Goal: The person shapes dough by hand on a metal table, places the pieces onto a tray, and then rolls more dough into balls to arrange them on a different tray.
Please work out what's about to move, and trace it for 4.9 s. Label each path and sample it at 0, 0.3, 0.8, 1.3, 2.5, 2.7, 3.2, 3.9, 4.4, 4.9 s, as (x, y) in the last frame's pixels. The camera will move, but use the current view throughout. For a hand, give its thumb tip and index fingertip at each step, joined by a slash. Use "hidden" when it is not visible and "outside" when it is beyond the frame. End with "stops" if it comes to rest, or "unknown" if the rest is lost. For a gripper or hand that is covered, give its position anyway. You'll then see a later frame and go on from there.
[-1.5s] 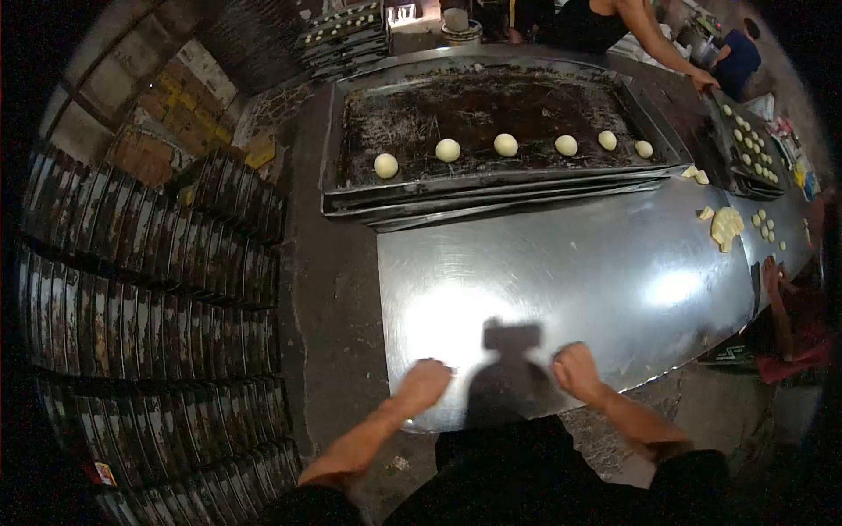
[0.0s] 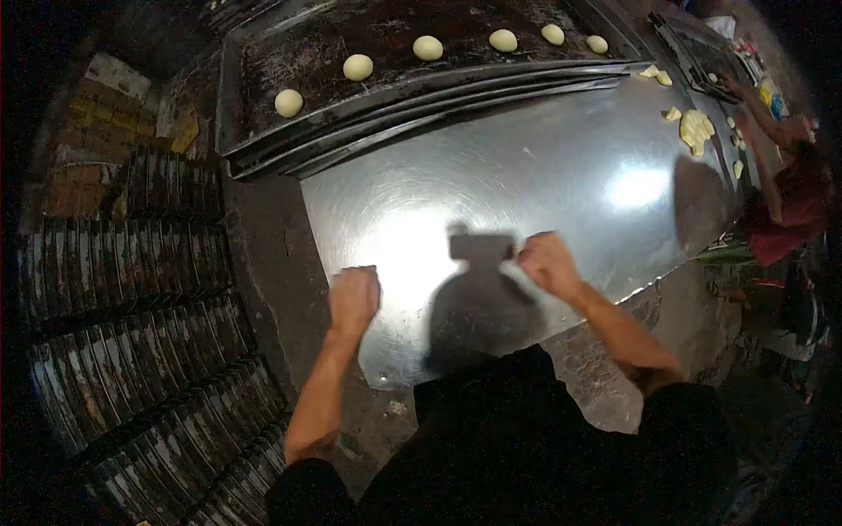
pale dough ball: hidden (402, 259) (346, 178) hidden (284, 69) stops
pale dough ball: hidden hidden hidden hidden hidden hidden hidden (613, 196) (408, 316) hidden
left hand: (370, 273)/(371, 268) (420, 274)/(402, 244) (362, 182)/(352, 166) (363, 28)/(353, 5) (517, 329)/(511, 303) (543, 271)/(537, 253) (593, 186)/(586, 178) (612, 196)/(602, 192) (414, 315)/(411, 302) (405, 321)/(403, 319)
right hand: (518, 266)/(521, 261) (492, 244)/(489, 236) (336, 24)/(331, 15) (557, 262)/(552, 245) (555, 350)/(553, 335) (566, 348)/(566, 336) (609, 328)/(610, 318) (633, 217)/(639, 215) (494, 284)/(496, 266) (489, 280)/(493, 273)

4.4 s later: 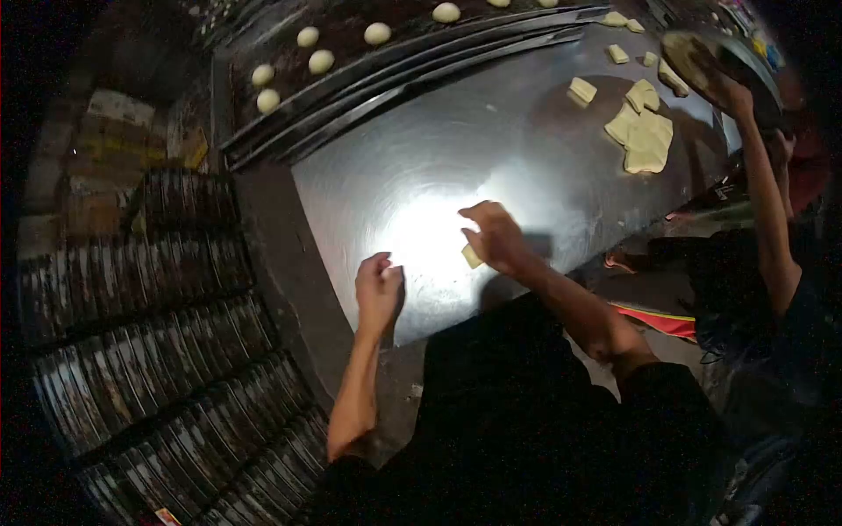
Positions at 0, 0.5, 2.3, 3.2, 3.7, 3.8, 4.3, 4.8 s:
pale dough ball: (472, 255) hidden hidden hidden outside outside outside outside
pale dough ball: (387, 272) hidden hidden hidden (377, 223) (378, 203) (368, 96) (364, 16)
pale dough ball: (581, 91) (581, 91) (581, 91) (581, 91) (581, 91) (581, 91) (581, 91) (565, 122)
pale dough ball: hidden hidden hidden hidden hidden hidden (545, 47) (531, 86)
left hand: (392, 270)/(389, 259) (392, 282)/(391, 281) (394, 237)/(394, 227) (341, 197)/(332, 189) (381, 221)/(375, 204) (383, 198)/(377, 185) outside (527, 90)/(521, 84)
right hand: (466, 233)/(464, 214) (465, 232)/(469, 226) (447, 225)/(452, 224) (514, 157)/(514, 157) outside outside (525, 131)/(519, 118) (566, 120)/(572, 118)

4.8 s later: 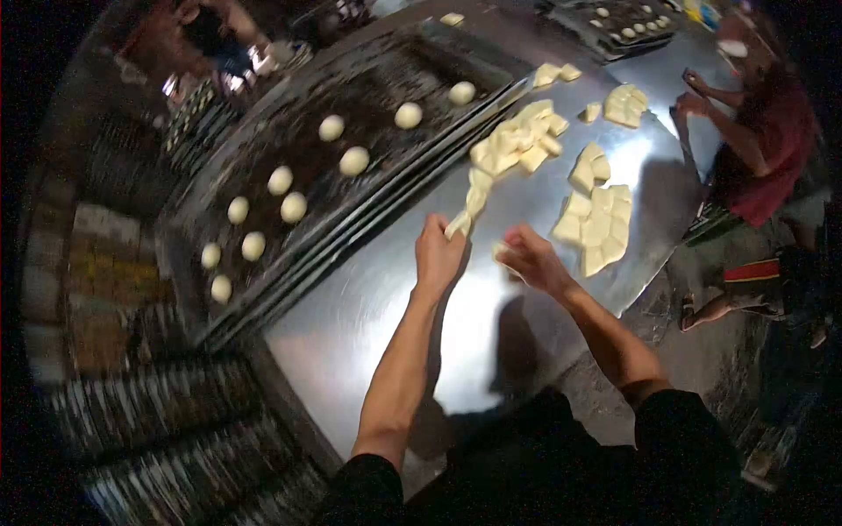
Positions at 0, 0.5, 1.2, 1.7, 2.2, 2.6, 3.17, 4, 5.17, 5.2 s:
pale dough ball: (503, 251) hidden hidden hidden hidden hidden hidden hidden (431, 80) (431, 80)
pale dough ball: (458, 225) (369, 419) hidden hidden hidden hidden hidden (370, 392) (378, 103) (378, 103)
pale dough ball: (479, 180) (397, 320) stops
pale dough ball: (474, 201) (399, 348) stops
left hand: (453, 234)/(446, 228) (367, 423)/(361, 413) (367, 391)/(359, 391) (365, 379)/(358, 371) (364, 406)/(359, 398) (352, 399)/(348, 392) (361, 368)/(356, 362) (383, 404)/(356, 385) (367, 242)/(354, 244) (364, 281)/(352, 286)
right hand: (500, 258)/(507, 249) (391, 414)/(374, 400) (456, 338)/(463, 331) (440, 329)/(448, 331) (487, 332)/(492, 331) (486, 337)/(493, 329) (449, 302)/(454, 299) (469, 346)/(465, 328) (442, 281)/(444, 276) (426, 278)/(430, 275)

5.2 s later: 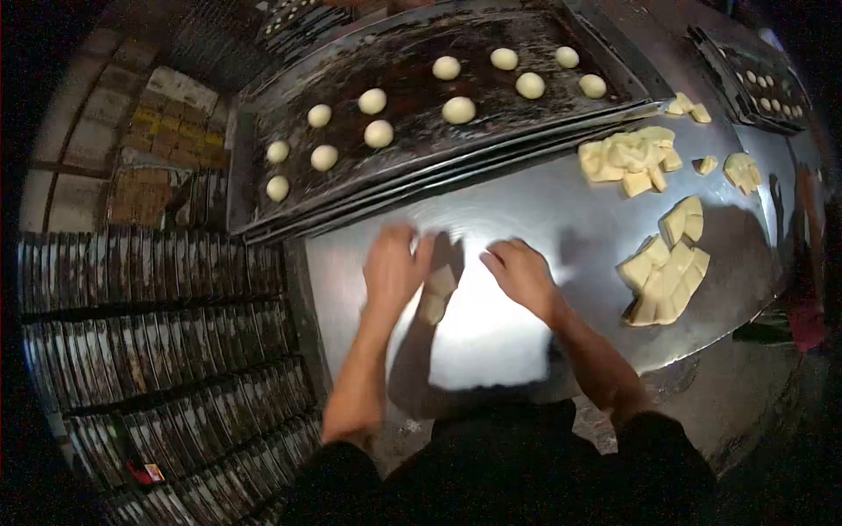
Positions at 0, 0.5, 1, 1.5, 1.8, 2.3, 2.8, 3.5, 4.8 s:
pale dough ball: (441, 280) (451, 371) hidden hidden hidden hidden hidden (279, 157) (289, 112)
pale dough ball: (432, 308) (368, 372) hidden hidden hidden hidden hidden (370, 319) (259, 139)
left hand: (427, 236)/(412, 235) (378, 373)/(367, 360) (390, 373)/(388, 364) (361, 338)/(359, 329) (364, 354)/(366, 346) (347, 316)/(344, 308) (363, 311)/(363, 298) (371, 337)/(371, 314) (461, 363)/(468, 322)
right hand: (488, 257)/(493, 254) (447, 351)/(449, 342) (446, 370)/(447, 362) (464, 328)/(468, 323) (467, 345)/(470, 342) (476, 295)/(485, 300) (435, 294)/(441, 293) (260, 175)/(266, 143) (524, 344)/(526, 325)

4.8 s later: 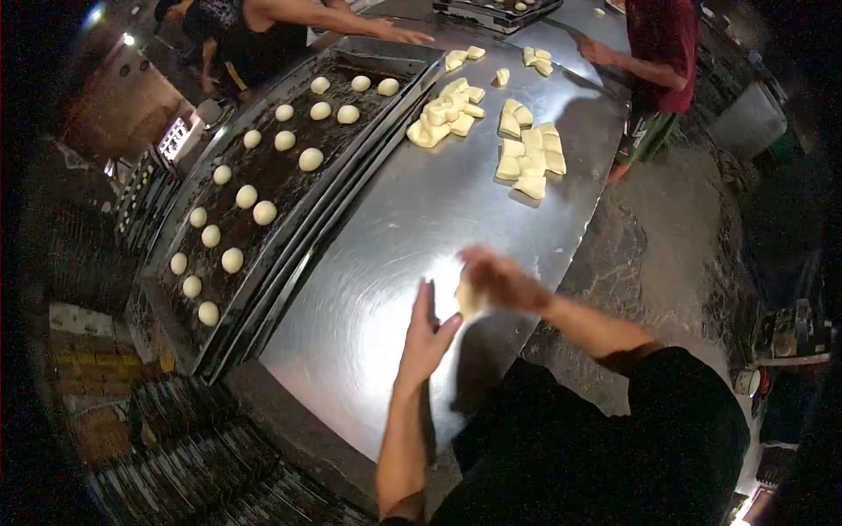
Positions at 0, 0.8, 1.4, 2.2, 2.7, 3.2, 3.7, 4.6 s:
pale dough ball: (470, 295) hidden hidden hidden hidden (406, 287) (393, 263) (393, 263)
pale dough ball: hidden hidden hidden hidden hidden (320, 369) (325, 336) (325, 336)
pale dough ball: hidden hidden hidden hidden hidden (524, 192) (541, 174) hidden
left hand: (447, 319)/(425, 289) (403, 416)/(398, 409) (361, 378)/(350, 373) (344, 351)/(339, 344) (361, 386)/(363, 387) (331, 363)/(314, 354) (489, 170)/(481, 177) (378, 421)/(374, 417)
right hand: (474, 259)/(464, 251) (458, 345)/(455, 343) (391, 302)/(391, 297) (377, 312)/(378, 302) (437, 324)/(437, 316) (405, 297)/(392, 280) (541, 189)/(551, 186) (442, 363)/(439, 357)

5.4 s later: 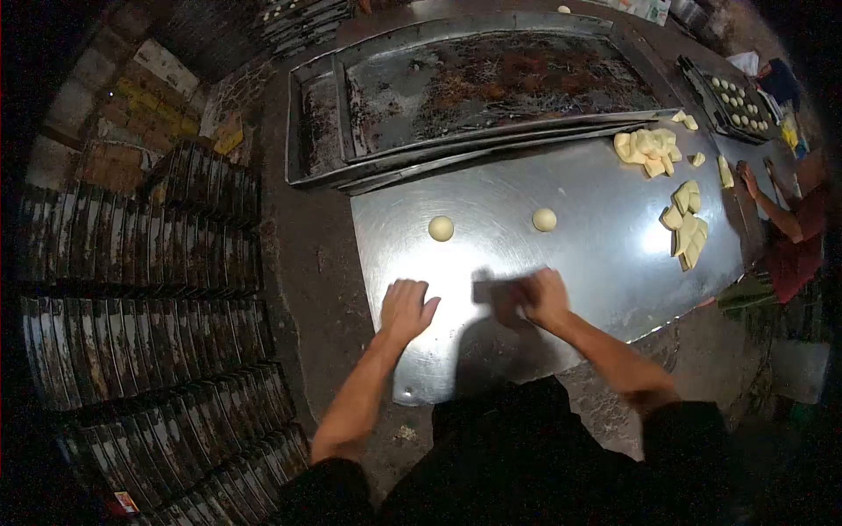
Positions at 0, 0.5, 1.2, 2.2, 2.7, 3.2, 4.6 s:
pale dough ball: (543, 220) (543, 220) (543, 220) (543, 220) (559, 199) (602, 90) (586, 90)
pale dough ball: (441, 229) (441, 229) (441, 229) (441, 229) (460, 213) (549, 92) (536, 94)
left hand: (432, 299)/(425, 286) (449, 282)/(446, 273) (428, 274)/(423, 263) (409, 125)/(404, 112) (469, 216)/(467, 196) (571, 92)/(569, 77) (467, 336)/(466, 330)
right hand: (516, 292)/(523, 293) (490, 279)/(494, 277) (495, 283)/(503, 269) (467, 99)/(466, 86) (569, 204)/(567, 187) (618, 122)/(620, 112) (524, 319)/(528, 310)

